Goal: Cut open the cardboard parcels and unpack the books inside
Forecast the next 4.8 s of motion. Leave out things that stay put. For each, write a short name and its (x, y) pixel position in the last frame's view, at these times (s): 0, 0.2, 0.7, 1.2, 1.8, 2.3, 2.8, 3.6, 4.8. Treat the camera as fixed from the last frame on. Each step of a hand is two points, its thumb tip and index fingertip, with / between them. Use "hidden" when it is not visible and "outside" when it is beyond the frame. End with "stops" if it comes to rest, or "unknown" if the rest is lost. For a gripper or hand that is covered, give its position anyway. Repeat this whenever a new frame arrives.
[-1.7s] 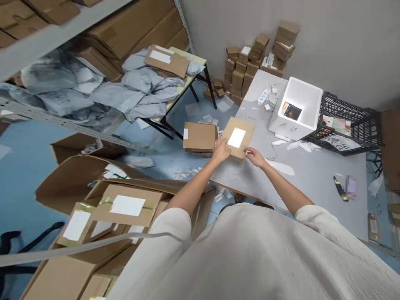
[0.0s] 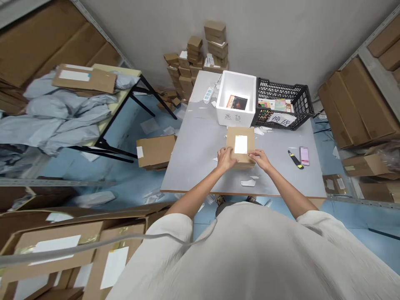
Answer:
small cardboard parcel with white labels: (241, 147) (252, 148) (255, 151) (253, 151) (253, 151) (255, 151) (252, 156) stops
left hand: (238, 161)/(232, 149) (246, 162)/(241, 151) (246, 166)/(245, 155) (246, 170)/(251, 159) (245, 168)/(245, 166) (239, 162)/(239, 165) (232, 156)/(233, 155) (241, 149)/(238, 138) (238, 156)/(234, 144)
right hand: (248, 155)/(248, 154) (257, 157)/(257, 156) (261, 164)/(260, 162) (259, 151)/(256, 145) (258, 145)/(255, 140) (268, 147)/(267, 144) (271, 158)/(269, 156) (269, 150)/(271, 144) (267, 157)/(270, 149)

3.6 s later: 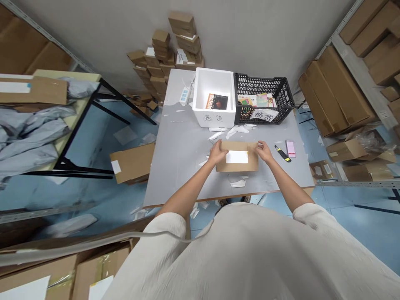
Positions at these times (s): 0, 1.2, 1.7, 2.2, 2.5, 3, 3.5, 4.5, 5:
left hand: (227, 151)/(222, 139) (224, 158)/(219, 146) (225, 165)/(221, 146) (225, 154)/(222, 144) (225, 154)/(221, 151) (223, 160)/(218, 150) (225, 152)/(220, 142) (227, 157)/(224, 148) (230, 162)/(233, 156)
right hand: (255, 148)/(257, 142) (254, 156)/(257, 147) (254, 160)/(257, 143) (253, 153)/(258, 145) (251, 154)/(257, 147) (257, 162)/(257, 157) (253, 152)/(254, 144) (259, 155)/(260, 152) (259, 156)/(260, 153)

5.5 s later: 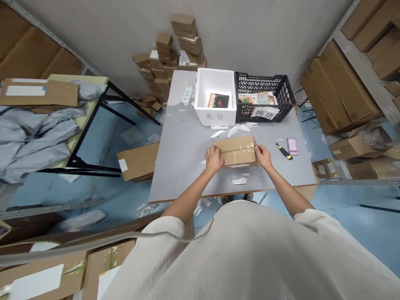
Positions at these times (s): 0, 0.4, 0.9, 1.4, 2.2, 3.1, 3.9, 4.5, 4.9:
small cardboard parcel with white labels: (236, 152) (225, 152) (216, 152) (212, 153) (252, 147) (238, 145) (229, 149) (242, 151) (242, 149)
left hand: (222, 158)/(224, 151) (232, 154)/(231, 143) (204, 157)/(207, 151) (199, 159)/(201, 151) (241, 154)/(242, 146) (231, 149)/(225, 141) (216, 155)/(213, 148) (227, 159)/(226, 148) (243, 159)/(243, 149)
right hand: (255, 147)/(253, 146) (238, 147)/(235, 145) (226, 156)/(227, 146) (223, 158)/(227, 144) (263, 151)/(266, 140) (241, 155)/(239, 149) (244, 157)/(244, 152) (258, 159)/(259, 152) (269, 155)/(268, 151)

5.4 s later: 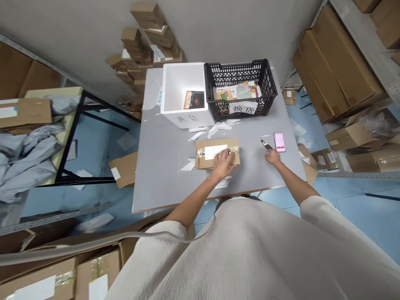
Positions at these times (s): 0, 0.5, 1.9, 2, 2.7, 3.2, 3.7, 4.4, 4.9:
black and yellow utility knife: (267, 147) (266, 146) (227, 147) (221, 151) (211, 153) (208, 154) (212, 153) (223, 152) (233, 151)
left hand: (234, 166)/(234, 154) (234, 165)/(235, 153) (211, 170)/(217, 163) stops
right hand: (266, 155)/(266, 151) (267, 154)/(267, 150) (230, 151)/(230, 147) (226, 154)/(224, 151) (216, 154)/(215, 152) (213, 155)/(215, 153) (219, 153)/(221, 151) (230, 151)/(230, 151) (242, 149)/(242, 150)

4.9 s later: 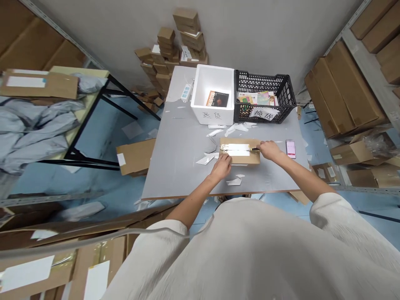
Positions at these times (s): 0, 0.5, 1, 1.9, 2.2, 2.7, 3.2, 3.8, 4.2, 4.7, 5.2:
black and yellow utility knife: (254, 149) (268, 149) (272, 148) (264, 152) (264, 152) (269, 152) (266, 154) (265, 154) (265, 154) (264, 154) (269, 150)
left hand: (228, 165)/(233, 161) (230, 163)/(232, 159) (243, 162)/(247, 152) (241, 165)/(246, 153) (241, 165)/(246, 153) (247, 159)/(247, 146) (244, 151)/(246, 140) stops
right hand: (262, 149)/(260, 150) (275, 150)/(273, 150) (276, 150)/(273, 151) (266, 153)/(267, 156) (265, 155)/(267, 157) (268, 153)/(270, 154) (268, 157)/(264, 152) (267, 158)/(264, 152) (267, 157)/(263, 151) (267, 157)/(264, 151) (271, 155)/(270, 149)

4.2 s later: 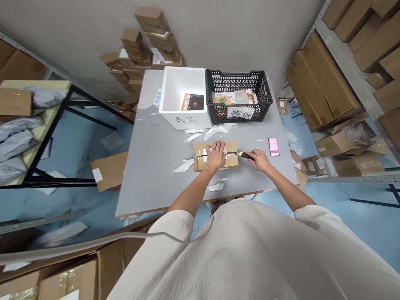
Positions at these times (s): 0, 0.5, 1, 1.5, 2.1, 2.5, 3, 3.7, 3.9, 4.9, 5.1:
black and yellow utility knife: (246, 155) (245, 155) (250, 151) (235, 145) (230, 144) (234, 154) (232, 143) (231, 138) (238, 143) (243, 152) (244, 151)
left hand: (225, 153)/(225, 142) (225, 153)/(225, 142) (226, 154)/(225, 142) (219, 166)/(216, 154) (211, 164)/(210, 167) (209, 157)/(210, 156) (225, 162)/(223, 151) (232, 171)/(228, 151) (222, 169)/(224, 150) (229, 167)/(230, 156) (228, 168)/(230, 156)
right hand: (247, 159)/(245, 153) (248, 158)/(245, 152) (252, 155)/(252, 149) (236, 149)/(235, 143) (232, 148)/(232, 144) (234, 159)/(235, 155) (232, 148)/(232, 144) (231, 143)/(232, 141) (234, 147)/(238, 146) (243, 154)/(246, 156) (245, 153)/(247, 153)

